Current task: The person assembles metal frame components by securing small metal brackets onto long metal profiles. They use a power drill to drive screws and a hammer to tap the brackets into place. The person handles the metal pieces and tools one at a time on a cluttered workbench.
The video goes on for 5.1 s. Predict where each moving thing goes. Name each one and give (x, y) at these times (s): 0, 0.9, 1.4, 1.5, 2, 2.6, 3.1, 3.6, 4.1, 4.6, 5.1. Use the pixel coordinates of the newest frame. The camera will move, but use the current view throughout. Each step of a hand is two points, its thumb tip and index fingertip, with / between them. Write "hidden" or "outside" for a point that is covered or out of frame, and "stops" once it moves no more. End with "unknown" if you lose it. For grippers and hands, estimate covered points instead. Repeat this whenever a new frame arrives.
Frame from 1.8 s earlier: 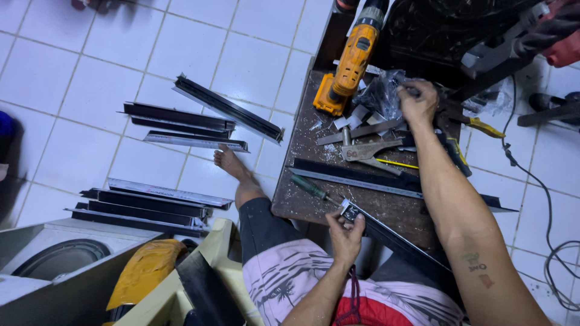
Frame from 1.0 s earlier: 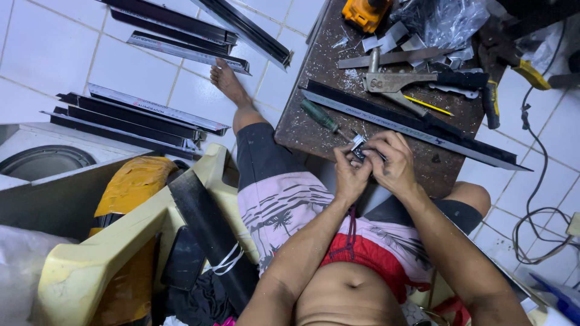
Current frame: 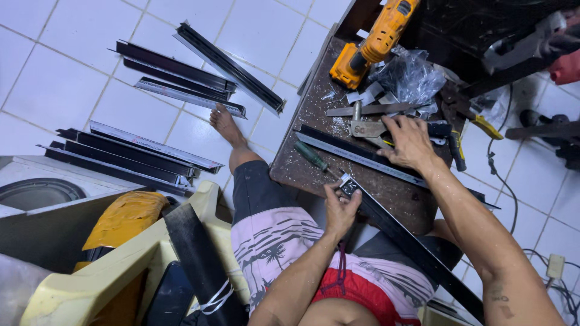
long black metal profile with end brackets: (417, 252) (426, 251) (429, 242) (426, 243) (425, 240) (421, 242) (425, 243) (423, 241) (422, 236) (423, 238) (420, 242)
hand rivet gun with black grips: (394, 132) (446, 224) (408, 214) (404, 211) (399, 204) (399, 197) (420, 203) (413, 213) (422, 202) (418, 206) (401, 209)
green-handled file: (326, 168) (338, 162) (334, 160) (336, 160) (337, 159) (338, 159) (341, 163) (342, 159) (339, 158) stops
left hand: (359, 192)/(344, 183) (369, 186)/(352, 177) (366, 182)/(350, 174) (367, 182)/(350, 174) (369, 183)/(352, 174) (368, 185)/(352, 174) (371, 183)/(355, 174) (371, 185)/(357, 173) (371, 182)/(354, 173) (368, 190)/(348, 177) (440, 258)/(436, 247)
right hand: (381, 154)/(386, 117) (471, 210)/(400, 207) (396, 215)/(394, 187) (387, 213)/(388, 186) (380, 207)/(380, 181) (385, 208)/(399, 186) (413, 228)/(404, 192) (403, 227)/(415, 216) (400, 211)/(415, 197) (395, 211)/(411, 213) (378, 213)/(395, 218)

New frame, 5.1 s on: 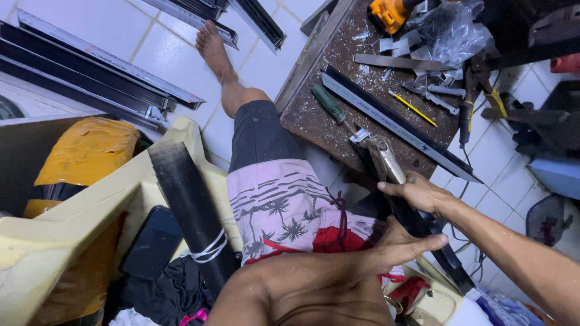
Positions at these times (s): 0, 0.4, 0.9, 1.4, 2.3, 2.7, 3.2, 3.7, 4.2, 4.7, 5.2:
long black metal profile with end brackets: (415, 221) (416, 222) (415, 224) (417, 224) (406, 229) (412, 226) (407, 229) (395, 217) (414, 242) (467, 237) (465, 106)
hand rivet gun with black grips: (401, 186) (396, 188) (393, 193) (394, 190) (476, 120) (458, 127) (488, 126) (435, 122) stops
green-handled file: (343, 121) (343, 121) (343, 121) (343, 121) (327, 125) (337, 122) (330, 122) (326, 125) (329, 133) (304, 121) (312, 128)
left hand: (441, 242)/(431, 228) (421, 239)/(407, 220) (419, 249)/(416, 223) (429, 247)/(403, 206) (358, 159)/(336, 146) (354, 150)/(344, 142) (357, 155)/(348, 151) (352, 151)/(343, 149) (341, 142)/(343, 146) (316, 121)/(317, 126) (326, 136)/(324, 139)
right hand: (380, 187)/(392, 193) (375, 187)/(390, 185) (377, 188)/(403, 172) (369, 191)/(387, 188) (459, 133)/(481, 109) (445, 128)/(454, 113) (474, 147)/(476, 119) (411, 137)/(428, 118) (389, 216)/(403, 184) (440, 230)/(449, 194) (413, 96)/(430, 57)

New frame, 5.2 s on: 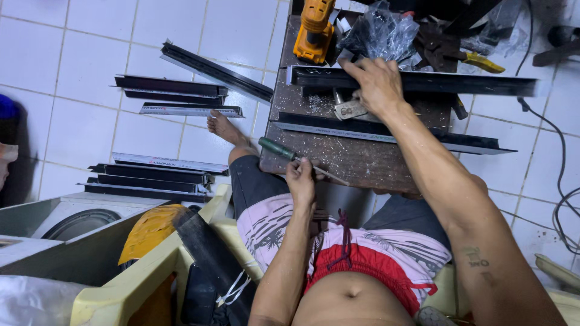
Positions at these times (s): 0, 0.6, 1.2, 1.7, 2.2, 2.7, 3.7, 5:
long black metal profile with end brackets: (415, 81) (403, 77) stops
long black mitred metal profile: (388, 134) (390, 139) (389, 169) (389, 193) (408, 206) (399, 200) (380, 189) (359, 183)
green-handled file: (295, 158) (300, 158) (300, 172) (340, 170) (418, 175) (375, 180) (375, 178) (252, 105)
small silver corner bracket: hidden hidden hidden hidden hidden (275, 130) (291, 146) (302, 147)
left hand: (305, 160)/(306, 162) (311, 158)/(309, 162) (314, 175)/(312, 177) (351, 183)/(345, 181) (324, 74)/(326, 73) (282, 134)/(272, 126) (292, 155)/(288, 149) (307, 155)/(301, 150)
right hand: (353, 98)/(344, 65) (364, 141)/(354, 121) (371, 167)/(363, 144) (364, 178)/(367, 150) (395, 174)/(405, 158) (361, 190)/(365, 162) (354, 192)/(354, 168) (240, 104)/(240, 98)

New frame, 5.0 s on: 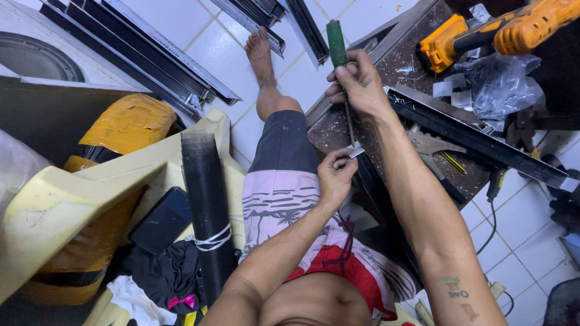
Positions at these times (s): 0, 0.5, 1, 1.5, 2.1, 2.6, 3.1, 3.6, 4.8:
long black mitred metal profile: (391, 222) (393, 224) (392, 229) (396, 235) (395, 235) (394, 240) (396, 239) (397, 241) (412, 239)
green-handled file: (343, 74) (334, 92) (342, 134) (342, 144) (347, 138) (346, 141) (348, 144) (348, 153) (359, 167)
small silver corner bracket: (355, 149) (355, 152) (354, 156) (355, 157) (356, 155) (355, 157) (356, 160) (357, 168) (368, 183)
left hand: (355, 160)/(352, 150) (356, 163)/(352, 152) (355, 164)/(351, 155) (354, 168)/(352, 157) (356, 169)/(350, 156) (360, 175)/(354, 156) (360, 178)/(355, 162) (370, 184)/(357, 168) (377, 195)/(369, 184)
right hand: (338, 67)/(341, 59) (337, 88)/(330, 88) (341, 124)/(344, 123) (367, 170)/(379, 144) (365, 201)/(378, 168) (365, 201)/(378, 168) (362, 207)/(379, 173) (367, 214)/(381, 179) (379, 219)/(393, 188)

